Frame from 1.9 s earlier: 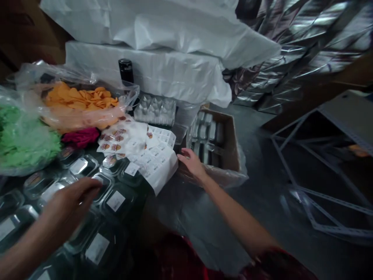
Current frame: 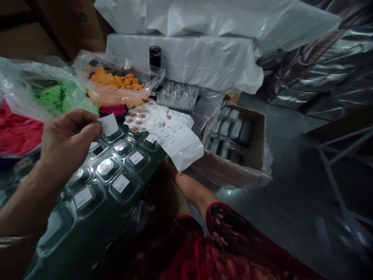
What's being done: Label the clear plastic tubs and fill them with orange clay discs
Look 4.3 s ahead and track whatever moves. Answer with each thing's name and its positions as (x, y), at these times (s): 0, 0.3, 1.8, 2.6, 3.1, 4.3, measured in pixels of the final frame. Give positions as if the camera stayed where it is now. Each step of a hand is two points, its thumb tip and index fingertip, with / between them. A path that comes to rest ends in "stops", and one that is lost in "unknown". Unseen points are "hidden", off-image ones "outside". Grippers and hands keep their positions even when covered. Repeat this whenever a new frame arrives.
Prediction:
white barcode label sheet: (182, 146) (182, 146) (182, 146) (182, 146) (182, 146) (174, 145)
small white barcode label: (108, 124) (97, 127) (42, 195) outside outside hidden
left hand: (100, 123)/(100, 123) (87, 129)/(88, 131) (17, 198)/(22, 188) outside outside unknown

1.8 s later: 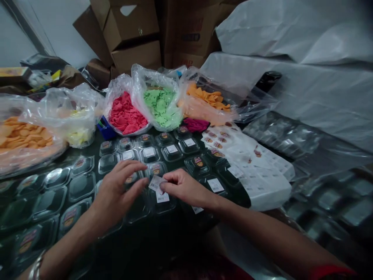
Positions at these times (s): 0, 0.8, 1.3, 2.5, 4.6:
white barcode label sheet: (265, 187) (265, 187) (265, 187) (251, 187) (252, 222)
small white barcode label: (157, 184) (107, 159) (108, 160) hidden (107, 161)
left hand: (150, 181)/(152, 174) (98, 160)/(104, 159) (100, 160)/(105, 160) unknown
right hand: (161, 188)/(167, 195) (159, 205)/(159, 213) (154, 202)/(157, 211) (280, 205)/(264, 203) unknown

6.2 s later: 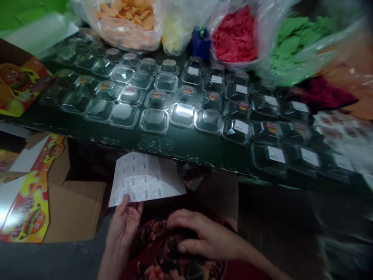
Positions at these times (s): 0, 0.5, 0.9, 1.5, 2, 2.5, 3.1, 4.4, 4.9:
white barcode label sheet: (146, 179) (137, 197) (135, 194) (175, 212) (187, 221) (190, 211) (188, 200) (186, 167) (192, 165)
small white barcode label: hidden hidden hidden hidden hidden (186, 185) (193, 140) (217, 106) (222, 109)
left hand: (130, 197)/(128, 184) (118, 215)/(117, 208) (113, 212)/(111, 199) (134, 216)/(128, 209) (188, 221)/(189, 223) (182, 184)/(183, 193) (184, 151)/(191, 152) (208, 96)/(211, 101) (214, 99)/(218, 105)
right hand: (174, 242)/(163, 226) (155, 185)/(154, 180) (189, 211)/(179, 209) (197, 238)/(187, 240) (199, 233)/(203, 240) (207, 205)/(194, 191) (203, 203)/(190, 205) (198, 185)/(200, 194) (203, 182)/(212, 191)

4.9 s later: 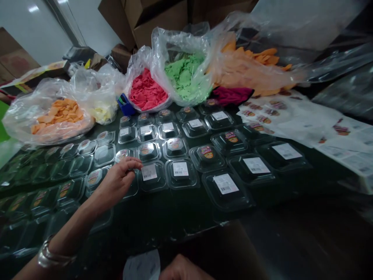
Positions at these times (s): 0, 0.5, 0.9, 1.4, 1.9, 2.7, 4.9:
white barcode label sheet: (143, 267) (144, 270) outside outside outside outside outside
small white barcode label: hidden hidden hidden hidden hidden outside (123, 179)
left hand: (133, 172)/(143, 171) (145, 170)/(146, 172) (147, 171)/(150, 164) outside outside outside (117, 180)/(120, 176)

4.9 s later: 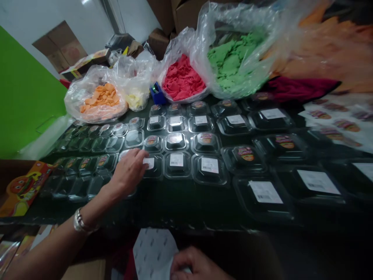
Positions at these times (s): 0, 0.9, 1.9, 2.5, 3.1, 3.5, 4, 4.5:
white barcode label sheet: (156, 255) outside outside outside (140, 262) (141, 259) outside (158, 274)
small white barcode label: hidden hidden hidden outside (119, 181) (122, 180) stops
left hand: (144, 162)/(147, 158) (167, 270)/(170, 261) (125, 254)/(130, 254) outside (107, 176)/(115, 179) (115, 176)/(119, 179) (130, 236)/(132, 237) outside
right hand: (174, 279)/outside (171, 263)/(170, 262) (167, 278)/outside outside (157, 273)/(153, 279) (159, 273)/(158, 276) (167, 269)/(166, 231) (162, 238)/(164, 234)

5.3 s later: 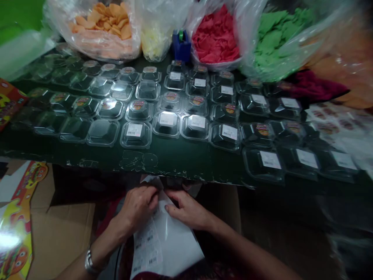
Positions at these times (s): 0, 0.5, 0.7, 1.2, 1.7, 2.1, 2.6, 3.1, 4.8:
white barcode label sheet: (163, 236) (162, 241) (163, 242) (164, 250) (163, 252) (157, 250) (157, 244) (159, 258) (136, 201)
small white barcode label: hidden hidden hidden hidden hidden hidden hidden (158, 215) (103, 129)
left hand: (153, 193)/(158, 196) (156, 197)/(157, 198) (153, 197)/(157, 199) (157, 204)/(160, 206) (150, 202)/(154, 204) (153, 205)/(153, 201) (139, 194)/(141, 199) (154, 222)/(159, 219) (99, 125)/(95, 118)
right hand: (168, 208)/(160, 208) (167, 211)/(162, 213) (167, 214)/(162, 215) (168, 223)/(164, 223) (165, 205)/(165, 210) (163, 206)/(160, 197) (167, 204)/(161, 189) (158, 212)/(167, 222) (147, 207)/(140, 204)

